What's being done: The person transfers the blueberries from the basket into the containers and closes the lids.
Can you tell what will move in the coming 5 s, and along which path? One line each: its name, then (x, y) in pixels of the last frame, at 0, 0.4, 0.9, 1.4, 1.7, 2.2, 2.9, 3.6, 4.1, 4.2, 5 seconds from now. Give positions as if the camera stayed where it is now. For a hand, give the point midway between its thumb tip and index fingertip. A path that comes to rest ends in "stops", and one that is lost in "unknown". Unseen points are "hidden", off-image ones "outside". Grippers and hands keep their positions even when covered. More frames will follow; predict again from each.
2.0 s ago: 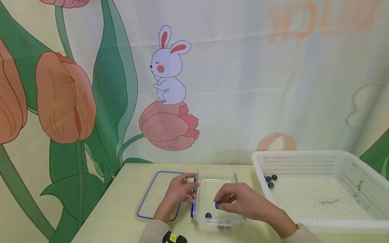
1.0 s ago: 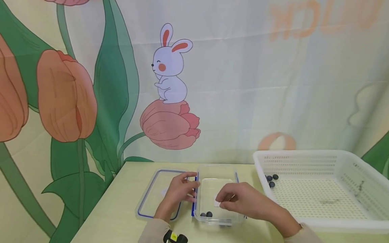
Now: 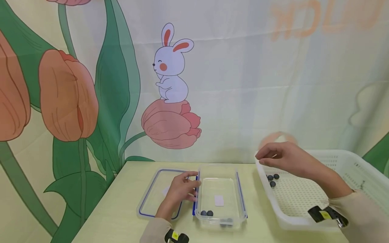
blueberry: (273, 184) (273, 184) (273, 184) (273, 184) (272, 183) (272, 184) (271, 171) (260, 157) (238, 173) (234, 179) (219, 210)
right hand: (254, 158) (261, 156) (265, 168) (267, 177) (267, 179) (267, 179) (264, 168) (255, 155) (235, 172) (231, 176) (216, 204)

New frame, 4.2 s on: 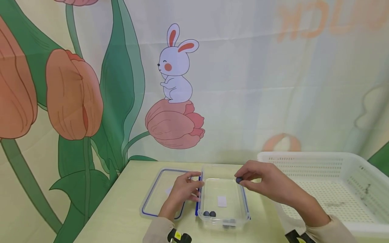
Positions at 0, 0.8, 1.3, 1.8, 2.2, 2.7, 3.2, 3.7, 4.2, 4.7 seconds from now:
blueberry: (238, 180) (222, 211) stops
right hand: (235, 177) (219, 205) (221, 201) (235, 185) (248, 170) (265, 157) (270, 160) (272, 169) (274, 176) (273, 175)

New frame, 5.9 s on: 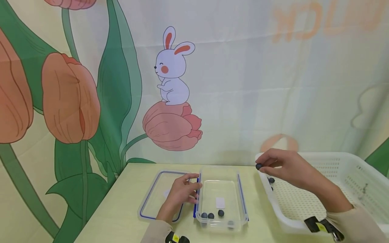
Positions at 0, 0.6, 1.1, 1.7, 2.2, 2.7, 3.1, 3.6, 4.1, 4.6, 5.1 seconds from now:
blueberry: (259, 167) (236, 189) (224, 208) (222, 214) (229, 215) (238, 216) stops
right hand: (254, 164) (233, 186) (221, 203) (218, 207) (224, 197) (244, 173) (257, 160) (262, 160) (264, 168) (265, 174) (267, 178)

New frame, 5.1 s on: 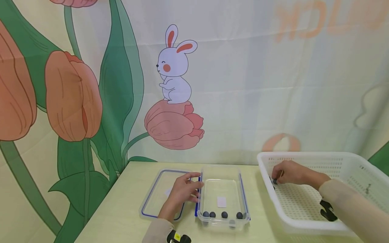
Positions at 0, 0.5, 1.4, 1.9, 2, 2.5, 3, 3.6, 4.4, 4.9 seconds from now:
blueberry: (275, 181) (277, 179) (272, 156) (259, 169) (256, 172) (238, 191) (229, 207) (228, 215) (226, 224) (226, 224)
right hand: (269, 177) (269, 175) (267, 154) (255, 167) (252, 169) (235, 186) (226, 201) (224, 207) (235, 191) (261, 164)

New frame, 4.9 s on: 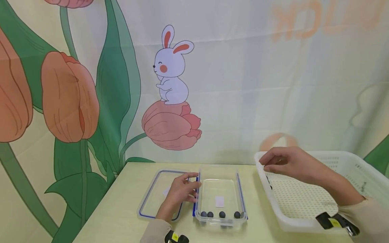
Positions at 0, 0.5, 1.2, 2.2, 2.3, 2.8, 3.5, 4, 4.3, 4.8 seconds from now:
blueberry: (271, 187) (271, 187) (271, 187) (271, 188) (271, 188) (273, 180) (270, 160) (259, 163) (252, 168) (234, 184)
right hand: (258, 163) (264, 160) (266, 176) (264, 185) (264, 185) (265, 176) (264, 157) (253, 160) (247, 165) (230, 180)

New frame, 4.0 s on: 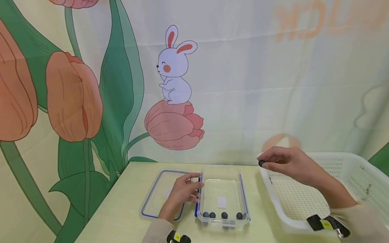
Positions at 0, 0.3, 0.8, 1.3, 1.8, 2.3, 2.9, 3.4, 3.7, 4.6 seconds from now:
blueberry: (262, 163) (255, 168) (237, 184) (225, 201) (220, 213) (217, 219) stops
right hand: (257, 160) (250, 165) (233, 180) (222, 196) (217, 207) (218, 205) (231, 185) (250, 163) (262, 160) (265, 176)

